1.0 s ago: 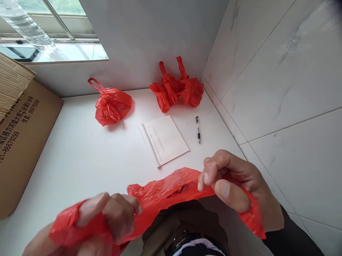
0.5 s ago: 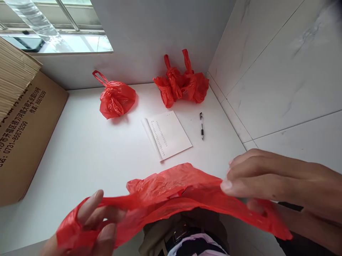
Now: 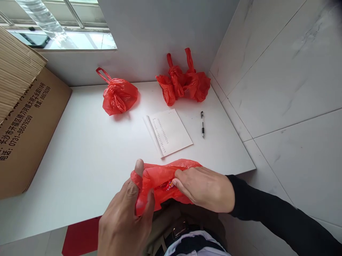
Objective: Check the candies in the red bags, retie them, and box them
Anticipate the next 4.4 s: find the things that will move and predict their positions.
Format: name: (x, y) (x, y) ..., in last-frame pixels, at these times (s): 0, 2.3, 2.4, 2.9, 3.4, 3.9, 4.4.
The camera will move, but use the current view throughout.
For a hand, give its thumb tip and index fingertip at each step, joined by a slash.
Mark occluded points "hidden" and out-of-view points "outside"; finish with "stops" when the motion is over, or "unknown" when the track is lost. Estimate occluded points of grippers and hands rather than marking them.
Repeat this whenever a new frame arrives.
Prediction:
red plastic candy bag: (163, 185) (148, 202) (151, 202) (160, 193) (170, 198) (160, 188) (162, 186)
right hand: (177, 182)/(183, 189) (156, 207)/(154, 202) (158, 209)/(153, 203) (217, 166)/(215, 167) (171, 176)/(165, 167) (164, 153)/(153, 152) (159, 169)/(152, 169)

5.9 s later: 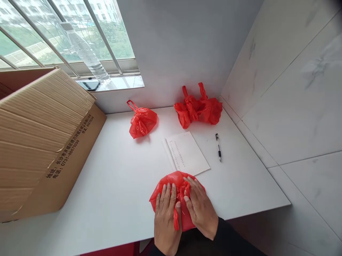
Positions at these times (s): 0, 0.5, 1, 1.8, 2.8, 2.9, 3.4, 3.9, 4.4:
red plastic candy bag: (178, 198) (172, 204) (166, 176) (139, 118) (144, 113) stops
red plastic candy bag: (182, 116) (182, 116) (182, 116) (182, 116) (174, 170) (172, 171) (173, 192) (174, 196) (182, 188)
knotted red plastic bag with loop handle: (143, 123) (143, 123) (143, 123) hidden (125, 114) stops
left hand: (177, 205)/(176, 186) (137, 201)/(152, 191) (121, 126)/(119, 121) unknown
right hand: (187, 198)/(181, 182) (191, 191)/(187, 178) (167, 163)/(167, 163) (145, 112)/(146, 103) (177, 165)/(174, 159) (182, 179)/(177, 168) (183, 208)/(182, 186) (205, 184)/(195, 179) (203, 192)/(203, 170)

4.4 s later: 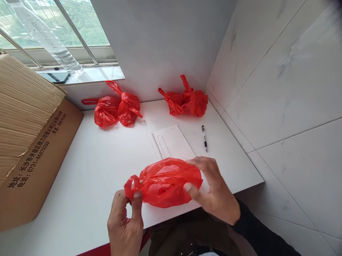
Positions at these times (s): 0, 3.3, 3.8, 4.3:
red plastic candy bag: (168, 183) (173, 194) (171, 195) (170, 196)
left hand: (140, 192)/(141, 186) (136, 213)/(141, 213) (132, 217)/(138, 217) (136, 221)/(139, 225)
right hand: (186, 184)/(186, 163) (184, 204)/(176, 206) (184, 222)/(169, 217) (187, 190)/(179, 181)

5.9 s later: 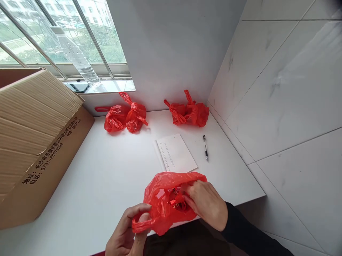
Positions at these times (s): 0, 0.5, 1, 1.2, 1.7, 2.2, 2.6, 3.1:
red plastic candy bag: (170, 198) (164, 200) (179, 235) (154, 234) (174, 227) (166, 206) (149, 221) (162, 213)
right hand: (189, 193)/(185, 196) (184, 203)/(186, 204) (216, 215)/(209, 210) (191, 235)/(173, 224) (195, 205)/(184, 211) (195, 202)/(195, 194) (179, 239)/(161, 228) (182, 224)/(172, 222)

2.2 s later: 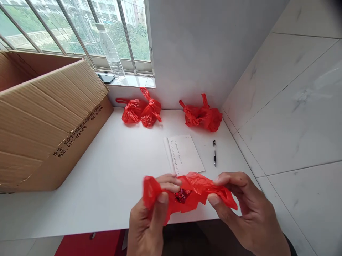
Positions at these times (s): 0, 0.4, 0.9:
red plastic candy bag: (184, 194) (168, 204) (179, 200)
left hand: (163, 190)/(177, 192) (203, 223)/(197, 192) (179, 187)/(184, 192)
right hand: (212, 196)/(214, 187) (200, 223)/(187, 208) (198, 213)/(190, 208)

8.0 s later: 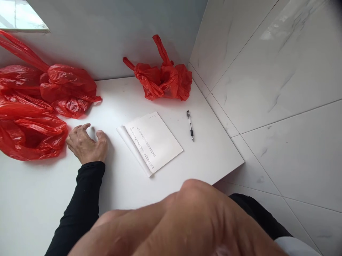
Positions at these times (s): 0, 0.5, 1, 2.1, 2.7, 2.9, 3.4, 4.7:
red plastic candy bag: (150, 81) (150, 81) (150, 81) (154, 192) (150, 203) (147, 202) (160, 191) (162, 214)
left hand: (101, 131)/(89, 125) (101, 131)/(89, 124) (99, 132)/(88, 125) (142, 206)/(141, 193) (127, 230)/(126, 205) (106, 230)/(104, 220) (93, 251)/(88, 230) outside

